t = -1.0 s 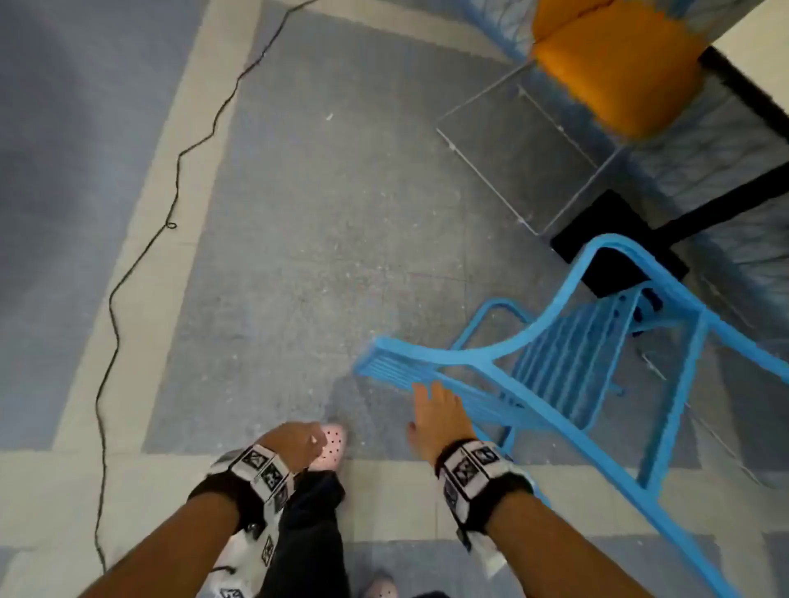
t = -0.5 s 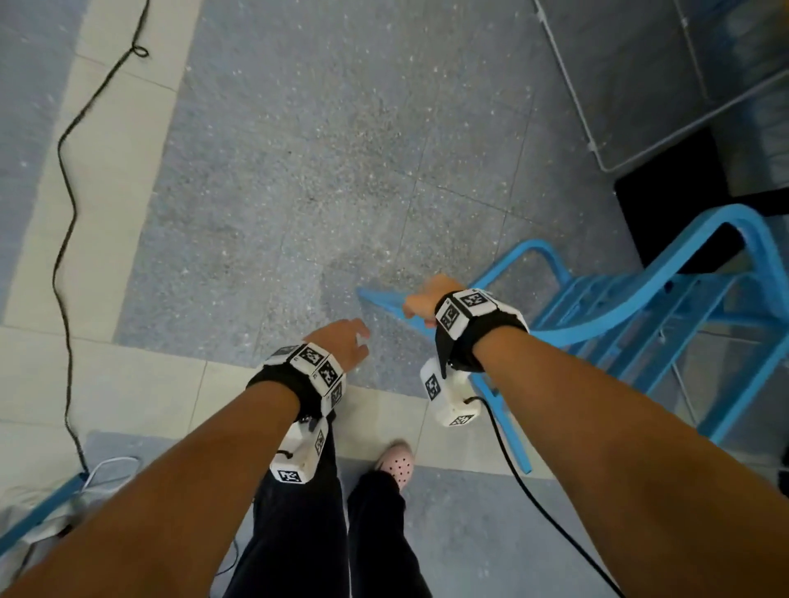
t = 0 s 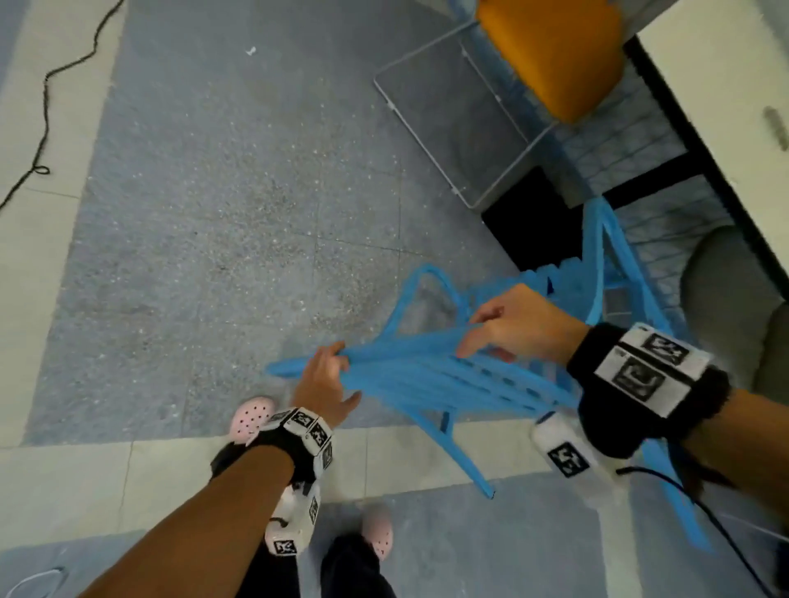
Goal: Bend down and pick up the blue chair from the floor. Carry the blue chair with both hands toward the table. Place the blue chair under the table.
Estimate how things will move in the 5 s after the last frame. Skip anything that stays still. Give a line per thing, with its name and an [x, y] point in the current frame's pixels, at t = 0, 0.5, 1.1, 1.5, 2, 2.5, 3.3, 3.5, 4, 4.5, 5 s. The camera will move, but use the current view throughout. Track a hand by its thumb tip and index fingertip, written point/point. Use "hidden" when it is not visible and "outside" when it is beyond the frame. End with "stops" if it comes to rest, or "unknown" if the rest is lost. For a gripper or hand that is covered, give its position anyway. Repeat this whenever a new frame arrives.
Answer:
blue slatted chair: [512, 351] [698, 573] outside outside outside outside outside outside [776, 450] [758, 342] [723, 321]
left hand: [358, 401]/[348, 366] [500, 580]/[473, 546] outside outside outside outside outside outside [667, 450]/[665, 449] [619, 316]/[655, 299] [585, 297]/[612, 286]
right hand: [454, 352]/[491, 353] outside outside outside outside outside outside outside [754, 559]/[775, 551] [717, 472]/[744, 461] [735, 460]/[726, 456]

